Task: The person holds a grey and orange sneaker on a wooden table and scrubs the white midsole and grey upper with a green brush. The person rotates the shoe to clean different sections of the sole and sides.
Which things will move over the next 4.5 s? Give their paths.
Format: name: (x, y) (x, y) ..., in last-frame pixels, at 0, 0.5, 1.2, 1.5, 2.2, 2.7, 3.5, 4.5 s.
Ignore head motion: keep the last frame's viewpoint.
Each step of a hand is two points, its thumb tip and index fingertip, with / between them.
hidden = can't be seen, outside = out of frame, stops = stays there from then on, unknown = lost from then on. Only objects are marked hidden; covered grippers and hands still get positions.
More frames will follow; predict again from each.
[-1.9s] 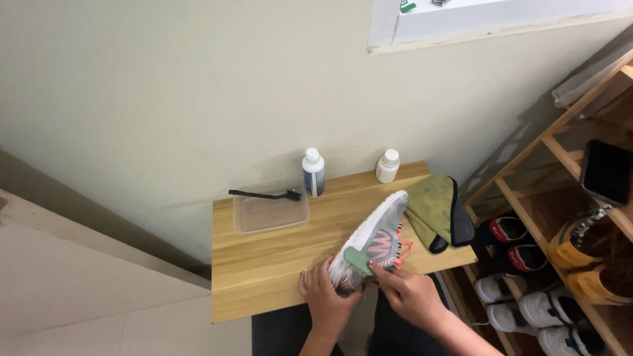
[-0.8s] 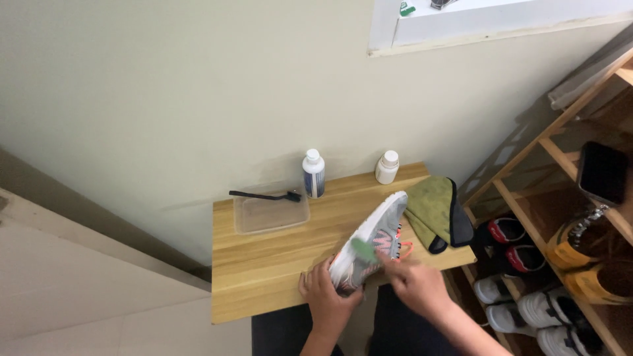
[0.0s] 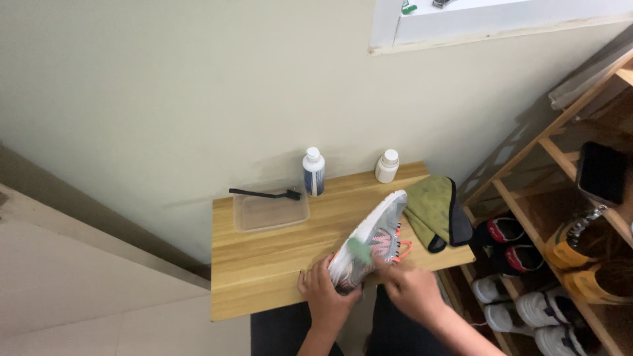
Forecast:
green scrubbing brush: (364, 252) (363, 258) (367, 255) (363, 259) (368, 251) (356, 265) (364, 257) (354, 268)
right hand: (390, 279)/(374, 254) (387, 281)/(373, 259) (388, 276)/(377, 255) (386, 283)/(374, 260) (388, 270)/(376, 250) (379, 289)/(365, 267) (389, 278)/(373, 256) (379, 288)/(365, 269)

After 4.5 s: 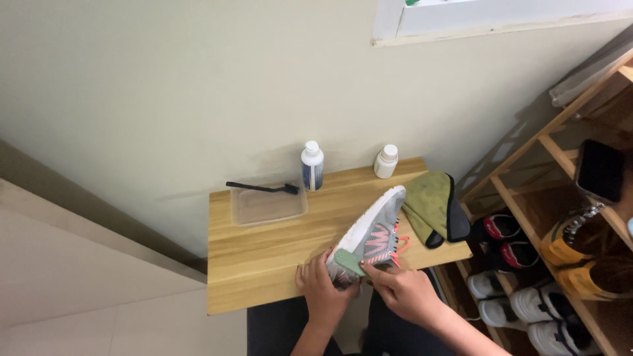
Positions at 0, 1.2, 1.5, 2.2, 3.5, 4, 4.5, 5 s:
green scrubbing brush: (352, 263) (368, 241) (367, 242) (371, 240) (364, 251) (362, 255) stops
right hand: (376, 283)/(362, 264) (391, 266)/(379, 244) (389, 265)/(379, 245) (395, 263)/(386, 265) (388, 273)/(374, 249) (386, 279)/(373, 256) stops

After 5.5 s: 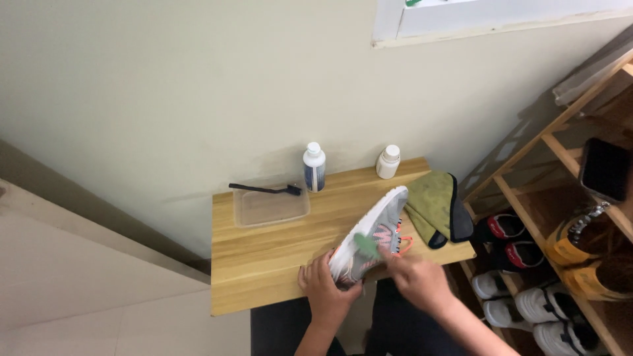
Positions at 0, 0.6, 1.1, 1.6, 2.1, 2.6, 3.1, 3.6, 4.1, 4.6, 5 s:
green scrubbing brush: (369, 247) (372, 246) (371, 242) (367, 249) (371, 241) (366, 249) (367, 245) (367, 247) (370, 246) (376, 241) (381, 237)

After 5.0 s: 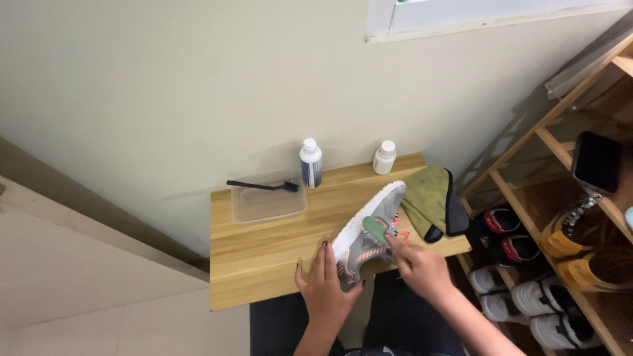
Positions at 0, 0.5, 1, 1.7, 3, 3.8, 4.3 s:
green scrubbing brush: (378, 232) (370, 245) (374, 234) (369, 243) (372, 237) (367, 246) (379, 225)
right hand: (397, 254)/(387, 236) (391, 265)/(382, 248) (396, 259)/(384, 239) (391, 266)/(378, 247) (389, 261)/(387, 257) (385, 271)/(379, 261) (396, 248)/(394, 247)

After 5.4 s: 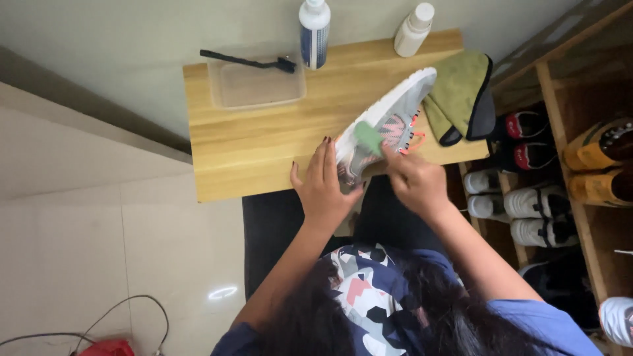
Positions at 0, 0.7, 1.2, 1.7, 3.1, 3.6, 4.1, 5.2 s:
green scrubbing brush: (373, 139) (368, 145) (403, 115) (396, 123) (404, 118) (421, 105) (426, 91) (427, 94)
right hand: (389, 167)/(385, 158) (387, 166)/(381, 160) (417, 141)/(413, 141) (408, 146)/(406, 149) (413, 143)/(408, 143) (422, 135)/(418, 131) (432, 119)/(431, 117) (426, 119)/(430, 103)

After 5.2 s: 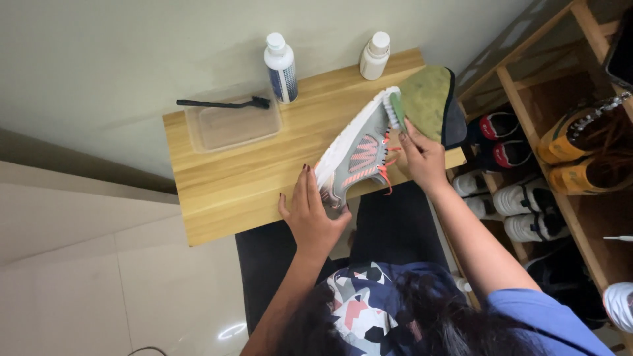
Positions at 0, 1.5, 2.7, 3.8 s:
green scrubbing brush: (398, 113) (376, 143) (354, 151) (347, 170)
right hand: (400, 136)/(402, 120) (385, 162)/(386, 159) (372, 171)/(367, 164) (370, 189)/(366, 186)

